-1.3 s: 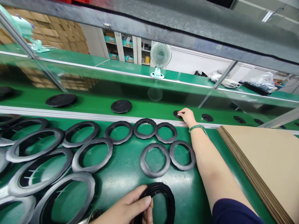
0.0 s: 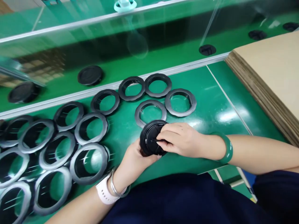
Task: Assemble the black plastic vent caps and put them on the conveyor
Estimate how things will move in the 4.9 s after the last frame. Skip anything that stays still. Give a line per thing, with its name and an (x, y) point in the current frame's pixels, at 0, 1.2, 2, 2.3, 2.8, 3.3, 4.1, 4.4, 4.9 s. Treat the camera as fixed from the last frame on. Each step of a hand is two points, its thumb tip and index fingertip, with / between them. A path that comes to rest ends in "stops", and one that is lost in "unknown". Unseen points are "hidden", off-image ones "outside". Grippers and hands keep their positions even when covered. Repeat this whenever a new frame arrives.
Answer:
black plastic vent ring: (154, 138) (156, 137) (157, 138) (156, 139) (156, 138) (156, 143) (156, 144) (156, 145) (160, 119)
black plastic vent disc: (155, 138) (158, 137) (158, 138) (157, 140) (156, 140) (156, 144) (156, 145) (156, 146) (159, 119)
left hand: (162, 155)/(156, 140) (162, 154)/(151, 137) (162, 154)/(151, 140) (162, 156)/(150, 140) (162, 155)/(148, 134) (157, 149)/(150, 136) (155, 146)/(151, 139) (155, 146)/(151, 139) (149, 146)/(146, 125)
right hand: (160, 141)/(159, 140) (160, 139)/(163, 142) (162, 140)/(156, 137) (162, 143)/(153, 132) (161, 130)/(157, 117) (158, 131)/(159, 131) (161, 147)/(154, 131) (159, 147)/(154, 133) (166, 119)/(162, 104)

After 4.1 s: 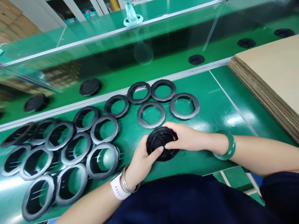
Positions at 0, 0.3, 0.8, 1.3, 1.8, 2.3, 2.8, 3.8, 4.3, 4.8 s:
black plastic vent ring: (163, 144) (162, 145) (159, 122) (142, 116) (130, 58) (135, 68) stops
black plastic vent ring: (151, 115) (151, 115) (151, 115) (155, 135) (155, 144) (162, 137) (157, 131) stops
black plastic vent disc: (163, 144) (162, 145) (159, 122) (142, 115) (130, 57) (135, 67) stops
black plastic vent disc: (196, 60) (196, 60) (196, 60) (196, 60) (196, 60) (187, 60) (165, 113) (155, 132) stops
left hand: (162, 146)/(157, 140) (161, 146)/(158, 140) (157, 145)/(153, 126) (163, 153)/(161, 146) (158, 158)/(162, 147) (159, 151)/(158, 144) (160, 146)/(154, 140) (161, 145)/(151, 130) (162, 146)/(152, 133) (162, 146)/(152, 133)
right hand: (167, 147)/(160, 132) (165, 147)/(161, 134) (171, 121)/(168, 107) (174, 97)/(172, 99) (153, 70)/(150, 67) (187, 61)/(186, 61) (168, 103)/(168, 104) (160, 134)/(159, 136) (159, 133)/(158, 134) (162, 134)/(154, 127)

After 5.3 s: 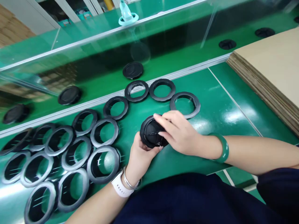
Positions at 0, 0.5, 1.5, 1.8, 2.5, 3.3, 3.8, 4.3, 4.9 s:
black plastic vent ring: (154, 132) (159, 139) (160, 140) (160, 139) (168, 52) stops
black plastic vent ring: (185, 105) (185, 105) (185, 105) (185, 105) (185, 105) (156, 139) (160, 143) (165, 148) (156, 133)
black plastic vent disc: (154, 132) (159, 139) (160, 140) (160, 139) (168, 52) stops
black plastic vent disc: (228, 44) (228, 44) (228, 44) (228, 44) (228, 44) (228, 44) (216, 34) (212, 31) (157, 128)
left hand: (163, 146)/(150, 131) (161, 145)/(153, 132) (158, 141)/(154, 135) (148, 138)/(153, 133) (159, 146)/(160, 140) (162, 150)/(158, 148) unknown
right hand: (162, 131)/(154, 119) (161, 128)/(163, 127) (162, 142)/(161, 131) (161, 140)/(159, 127) (180, 68)/(180, 76) (215, 51)/(215, 43) (209, 52)/(208, 48) (206, 46)/(206, 49) (159, 124)/(157, 126)

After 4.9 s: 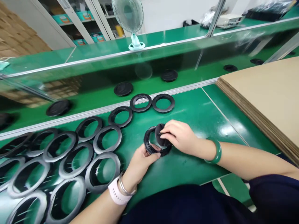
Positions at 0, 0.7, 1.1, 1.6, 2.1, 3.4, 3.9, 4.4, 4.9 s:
black plastic vent disc: (161, 134) (159, 139) (159, 139) (160, 140) (161, 140) (158, 141) (159, 141) (158, 138) (159, 142)
left hand: (162, 153)/(159, 146) (163, 153)/(154, 141) (163, 154)/(154, 141) (164, 155)/(156, 143) (163, 156)/(155, 144) (164, 156)/(156, 142) (164, 155)/(156, 142) (163, 153)/(154, 143) (161, 149)/(152, 137)
right hand: (163, 130)/(161, 133) (162, 142)/(160, 144) (162, 141)/(161, 145) (159, 144)/(161, 143) (161, 143)/(160, 143) (163, 144)/(163, 147) (162, 143)/(157, 140) (162, 138)/(156, 131) (160, 132)/(163, 132)

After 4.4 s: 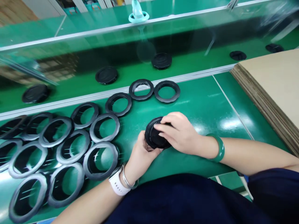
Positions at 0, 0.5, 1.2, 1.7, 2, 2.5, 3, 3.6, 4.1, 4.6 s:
black plastic vent ring: (159, 133) (159, 135) (158, 138) (158, 139) (172, 78) (182, 58) stops
black plastic vent ring: (141, 90) (141, 90) (141, 90) (141, 90) (141, 90) (139, 89) (153, 129) (162, 141) (156, 129) (157, 129)
black plastic vent ring: (167, 92) (167, 92) (167, 92) (167, 92) (167, 92) (163, 92) (199, 125) stops
black plastic vent disc: (159, 134) (159, 136) (158, 138) (158, 139) (172, 78) (183, 57) stops
black plastic vent disc: (238, 55) (238, 55) (238, 55) (238, 55) (238, 55) (238, 55) (238, 55) (222, 55) (203, 77) (157, 129)
left hand: (163, 146)/(153, 135) (161, 143)/(152, 130) (155, 137)/(153, 131) (154, 137)/(152, 131) (150, 134)/(151, 130) (156, 140)/(153, 132) (145, 139)/(151, 126) (143, 138)/(156, 131) (150, 138)/(153, 135) (161, 144)/(152, 134)
right hand: (162, 132)/(156, 124) (160, 124)/(164, 124) (159, 142)/(158, 128) (159, 143)/(158, 129) (174, 78)/(175, 71) (153, 95)/(148, 86) (177, 95)/(171, 89) (224, 55)/(221, 56) unknown

